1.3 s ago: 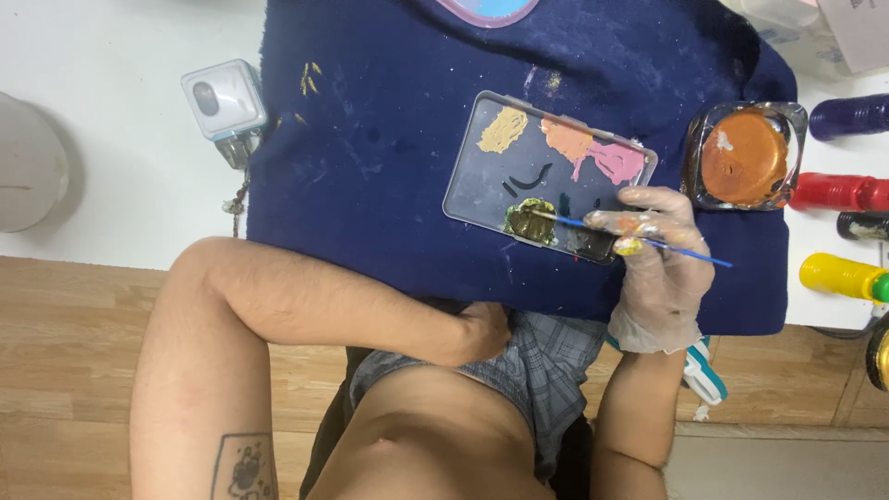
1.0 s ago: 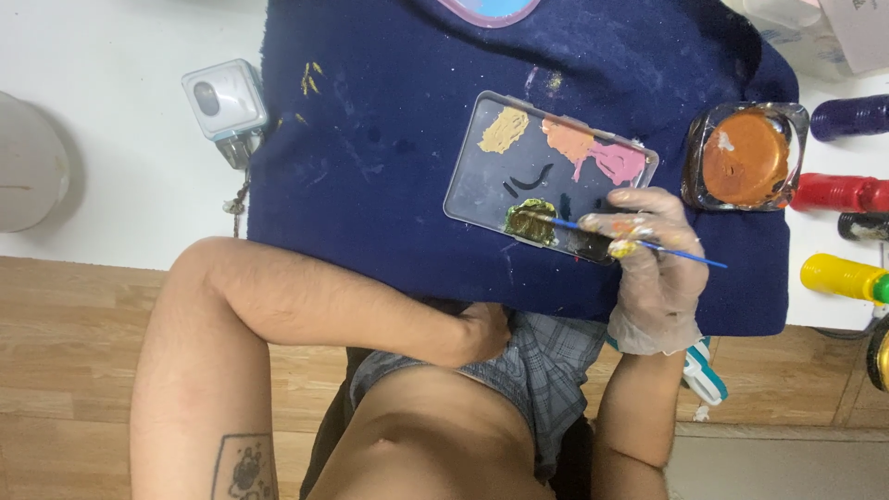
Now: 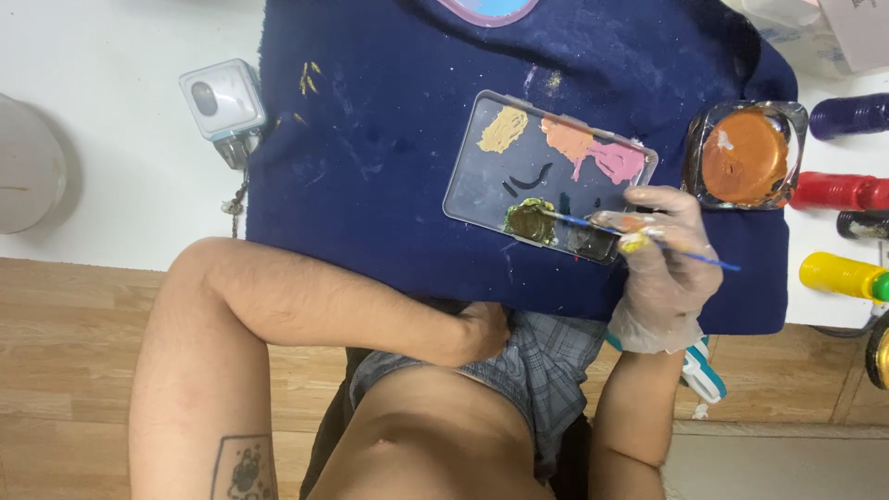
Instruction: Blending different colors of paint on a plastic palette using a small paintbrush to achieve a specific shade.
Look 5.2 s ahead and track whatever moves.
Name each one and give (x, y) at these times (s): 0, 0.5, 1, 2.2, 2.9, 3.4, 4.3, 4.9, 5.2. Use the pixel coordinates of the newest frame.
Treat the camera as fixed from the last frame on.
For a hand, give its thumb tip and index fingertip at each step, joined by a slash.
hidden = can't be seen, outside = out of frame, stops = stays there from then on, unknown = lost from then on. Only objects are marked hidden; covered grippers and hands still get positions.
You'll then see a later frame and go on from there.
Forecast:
small blue paintbrush: (640, 239) (642, 240) (646, 239) (617, 241) (657, 241) (661, 241) (651, 249) stops
left hand: (494, 344)/(484, 335) (495, 342)/(483, 333) (503, 342)/(486, 334) (500, 341)/(485, 328) (475, 350)/(485, 341) stops
right hand: (622, 232)/(630, 233) (620, 229)/(635, 227) (624, 232)/(629, 225) (604, 237)/(610, 228) (637, 224)/(632, 221) (647, 231)/(644, 220) (643, 239)/(627, 226) (644, 238)/(641, 228) (643, 236)/(643, 225)

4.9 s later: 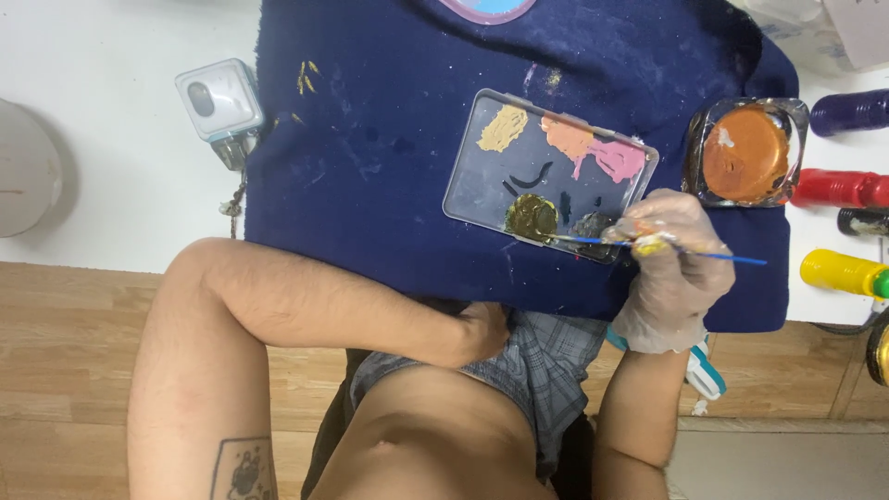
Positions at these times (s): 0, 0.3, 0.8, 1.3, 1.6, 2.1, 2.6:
small blue paintbrush: (654, 249) (657, 245) (649, 246) (634, 245) (624, 247) (617, 252) (643, 253)
left hand: (476, 346)/(486, 337) (475, 349)/(483, 340) (472, 349)/(490, 339) (489, 340)/(479, 334) (484, 344)/(479, 337) (494, 339)/(479, 334) (471, 351)/(486, 337)
right hand: (645, 237)/(642, 227) (644, 235)/(644, 224) (633, 240)/(628, 232) (605, 238)/(619, 235) (608, 247)/(614, 239) (602, 249)/(613, 242) (635, 248)/(631, 243)

